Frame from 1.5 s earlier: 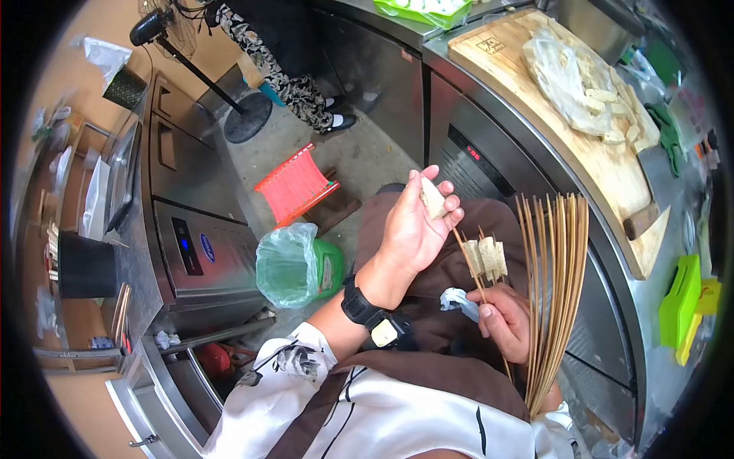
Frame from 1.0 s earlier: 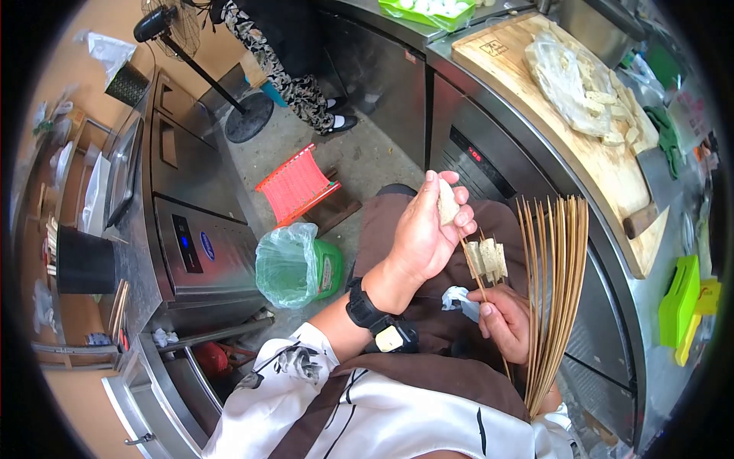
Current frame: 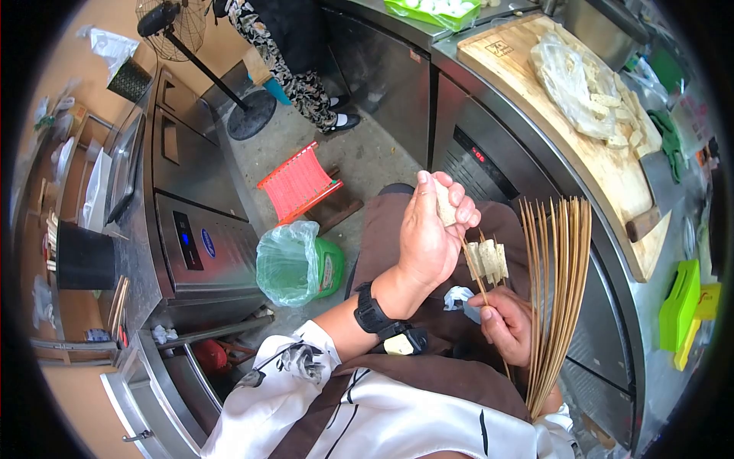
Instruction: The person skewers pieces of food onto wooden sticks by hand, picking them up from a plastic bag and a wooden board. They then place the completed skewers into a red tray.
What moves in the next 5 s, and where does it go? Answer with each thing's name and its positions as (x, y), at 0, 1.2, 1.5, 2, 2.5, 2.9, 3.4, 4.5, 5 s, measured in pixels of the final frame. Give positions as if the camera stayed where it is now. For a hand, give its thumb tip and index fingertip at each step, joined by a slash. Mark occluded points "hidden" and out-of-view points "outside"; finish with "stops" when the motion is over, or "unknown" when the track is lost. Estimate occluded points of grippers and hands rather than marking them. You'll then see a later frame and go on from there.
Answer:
bundle of bare wooden skewers: (556, 295) (562, 292) (565, 293) (577, 292) (573, 298) (607, 292) (618, 277) (613, 270) (609, 273)
bunch of tofu skewers: (489, 263) (500, 270) (509, 261) (526, 245) (532, 263) (564, 239) (585, 226) (548, 214) (546, 219)
pale tofu strip: (445, 205) (480, 237) (491, 250) (499, 248) (521, 257) (550, 233) (575, 219) hidden hidden
pale tofu strip: hidden hidden hidden hidden hidden hidden hidden (527, 140) (533, 154)
single wooden skewer: (484, 295) (495, 292) (498, 291) (511, 293) hidden hidden hidden hidden hidden
single wooden skewer: hidden hidden hidden (554, 280) (552, 296) (554, 293) (577, 271) (550, 263) (548, 266)
left hand: (417, 174)/(446, 182) (466, 202)/(487, 227) (481, 217)/(499, 241) (493, 227)/(498, 221) (548, 228)/(546, 246) (588, 128)/(592, 117) (601, 116)/(604, 102) (525, 129)/(529, 112) (531, 125)/(542, 126)
right hand: (481, 312)/(473, 304) (496, 296)/(482, 293) (499, 295)/(485, 292) (507, 302)/(519, 274) (511, 304)/(507, 289) (553, 305)/(538, 306) (579, 281)/(561, 284) (550, 276)/(532, 285) (549, 274)/(529, 288)

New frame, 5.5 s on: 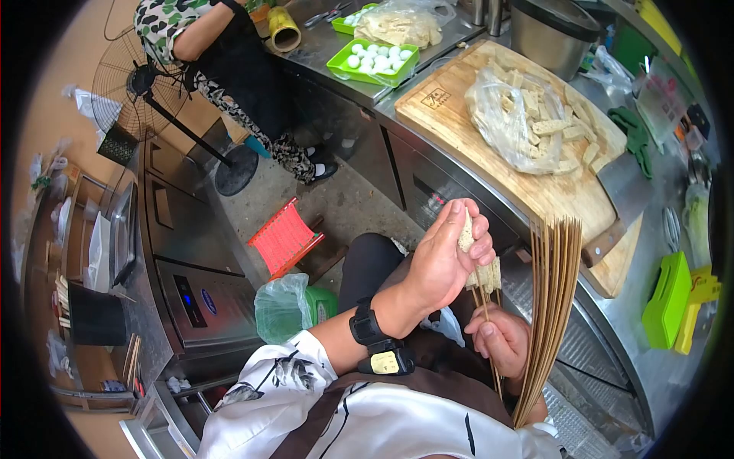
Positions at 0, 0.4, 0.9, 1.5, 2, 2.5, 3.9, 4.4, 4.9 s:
bundle of bare wooden skewers: (553, 314) (554, 318) (555, 320) (560, 322) (549, 321) (582, 322) (580, 330) (559, 337) (576, 331)
bunch of tofu skewers: (487, 275) (494, 284) (499, 278) (506, 271) (505, 283) (533, 269) (523, 281) (486, 287) (525, 281)
pale tofu strip: (466, 233) (476, 247) (486, 270) (486, 277) (502, 271) (519, 265) (510, 279) (471, 286) hidden
pale tofu strip: hidden hidden hidden hidden hidden hidden (496, 213) (455, 219) (541, 137)
single wooden skewer: (486, 313) (490, 318) (492, 316) (495, 329) hidden hidden hidden hidden hidden
single wooden skewer: hidden hidden hidden (543, 310) (534, 319) (531, 333) (517, 323) (485, 331) (511, 317)
left hand: (454, 202)/(475, 213) (469, 217)/(486, 228) (481, 242)/(495, 255) (486, 251)/(496, 258) (526, 248)/(533, 245) (524, 253)/(518, 259) (497, 202)/(500, 192) (449, 209)/(457, 188) (541, 131)/(532, 113)
right hand: (485, 322)/(471, 333) (489, 322)/(474, 335) (492, 323)/(475, 333) (498, 319)/(497, 300) (480, 329)/(476, 319) (549, 315)/(527, 303) (519, 339)/(504, 343) (486, 345)/(474, 349) (510, 343)/(502, 342)

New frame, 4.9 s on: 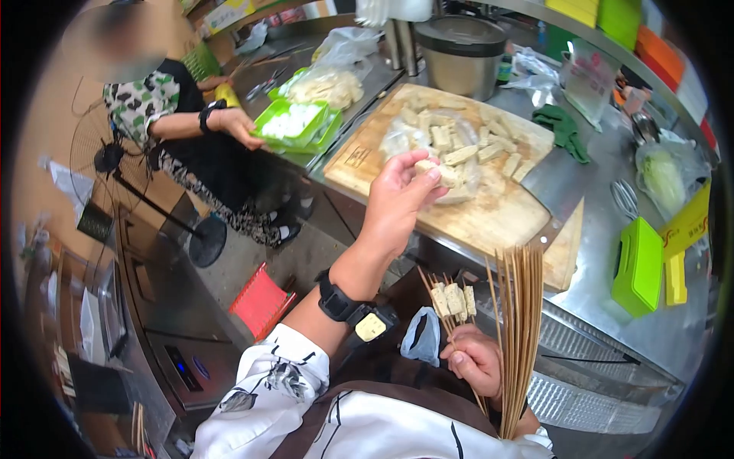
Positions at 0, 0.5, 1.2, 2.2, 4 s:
bundle of bare wooden skewers: (518, 333) (532, 311) (529, 312) (473, 328) hidden
bunch of tofu skewers: (454, 301) (474, 284) (470, 281) (398, 302) hidden
pale tofu strip: (437, 173) (428, 147) hidden hidden hidden
pale tofu strip: hidden hidden (430, 134) (359, 256) (346, 275)
single wooden skewer: (448, 334) (470, 315) (466, 311) (407, 335) hidden
left hand: (433, 170)/(427, 153) (408, 162)/(412, 149) (427, 148)/(429, 128) (352, 252)/(361, 231) (330, 252)/(345, 256)
right hand: (452, 357)/(446, 357) (475, 334)/(467, 335) (468, 332)/(463, 331) (406, 350)/(405, 355) unknown

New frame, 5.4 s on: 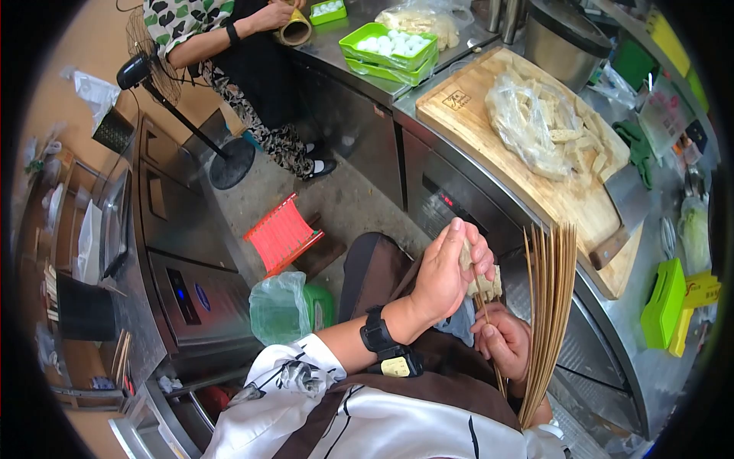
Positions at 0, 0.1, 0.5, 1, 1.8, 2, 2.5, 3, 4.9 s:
bundle of bare wooden skewers: (550, 318) (551, 317) (551, 320) (555, 318) (552, 314) (549, 313) (539, 321) (535, 335) (526, 332)
bunch of tofu skewers: (489, 286) (490, 285) (495, 285) (500, 283) (490, 290) (484, 294) (479, 300) (481, 307) (469, 312)
pale tofu strip: (464, 256) (467, 258) (477, 271) (482, 263) (472, 269) (466, 271) (456, 280) (452, 293) hidden
single wooden skewer: (485, 313) (486, 312) (490, 316) (493, 315) (486, 321) (481, 317) (473, 324) (471, 341) (460, 339)
left hand: (455, 218)/(474, 243) (459, 220)/(476, 246) (472, 235)/(487, 259) (475, 258)/(490, 236) (474, 273)/(475, 257) (471, 271)/(469, 260) (460, 282)/(458, 270) (455, 296)/(454, 283) unknown
right hand: (486, 325)/(475, 333) (486, 325)/(475, 332) (489, 325)/(477, 331) (492, 321)/(481, 326) (488, 327)/(475, 326) (483, 327)/(471, 328) (475, 336)/(464, 337) (473, 347)/(465, 349) (463, 350)/(456, 352)

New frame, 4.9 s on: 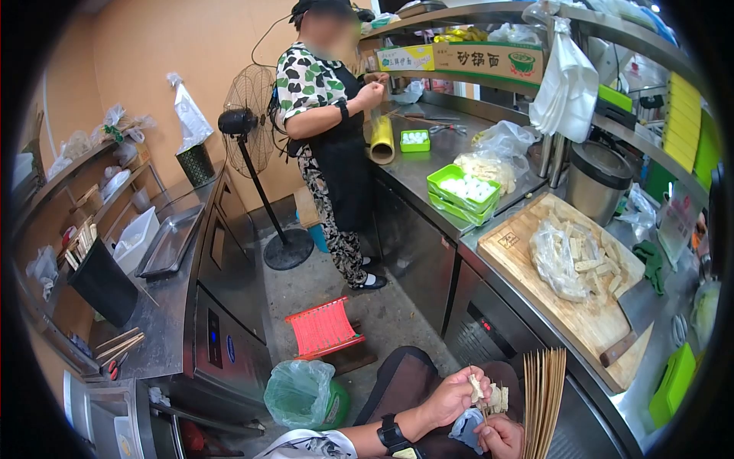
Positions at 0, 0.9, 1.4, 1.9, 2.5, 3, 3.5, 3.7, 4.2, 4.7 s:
right hand: (488, 427)/(479, 432) (486, 426)/(477, 432) (486, 426)/(477, 431) (486, 427)/(478, 429) (489, 427)/(480, 431) (488, 428)/(482, 428) (494, 431)/(496, 421) (491, 436)/(489, 429) stops

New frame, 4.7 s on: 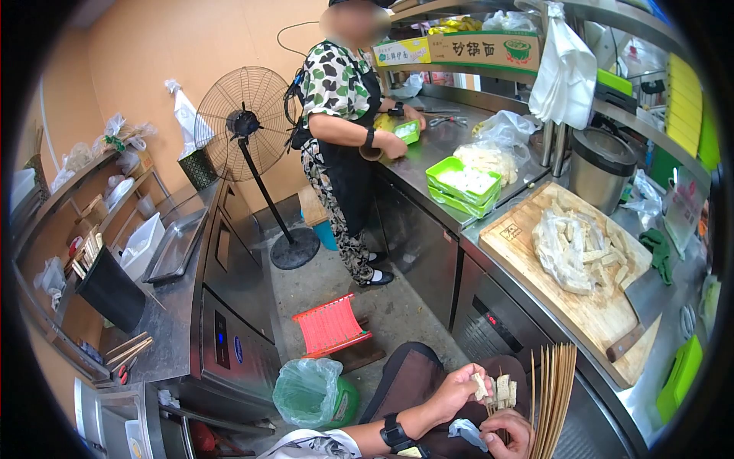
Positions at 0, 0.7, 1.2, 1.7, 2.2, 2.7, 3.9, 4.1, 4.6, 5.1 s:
bundle of bare wooden skewers: (554, 409) (557, 407) (551, 408) (552, 401) (579, 394) (611, 384) (602, 381) (599, 376) (576, 375) (571, 381)
bunch of tofu skewers: (505, 391) (506, 389) (513, 394) (522, 380) (539, 365) (575, 347) (563, 346) (552, 345) (522, 350) (519, 357)
pale tofu strip: hidden hidden hidden hidden hidden hidden (562, 273) (530, 294) (503, 312) (504, 318)
single wooden skewer: hidden hidden hidden (542, 400) (549, 397) (570, 390) (561, 393) (553, 386) (522, 384) (519, 388)
left hand: (482, 385)/(484, 377) (480, 385)/(487, 376) (530, 363)/(533, 348) (541, 346)/(535, 332) (548, 344)/(546, 327) (597, 293)/(605, 274) (563, 276)/(561, 265) (520, 280)/(531, 275) (497, 288)/(509, 292) (498, 290)/(509, 302)
right hand: (491, 433)/(488, 427) (493, 438)/(490, 434) (487, 432)/(485, 428) (504, 408)/(497, 404) (553, 392)/(521, 399) (568, 398)/(556, 401) (558, 397)/(543, 397) (552, 394)/(539, 397) (522, 393)/(509, 400) (519, 395)/(505, 404)

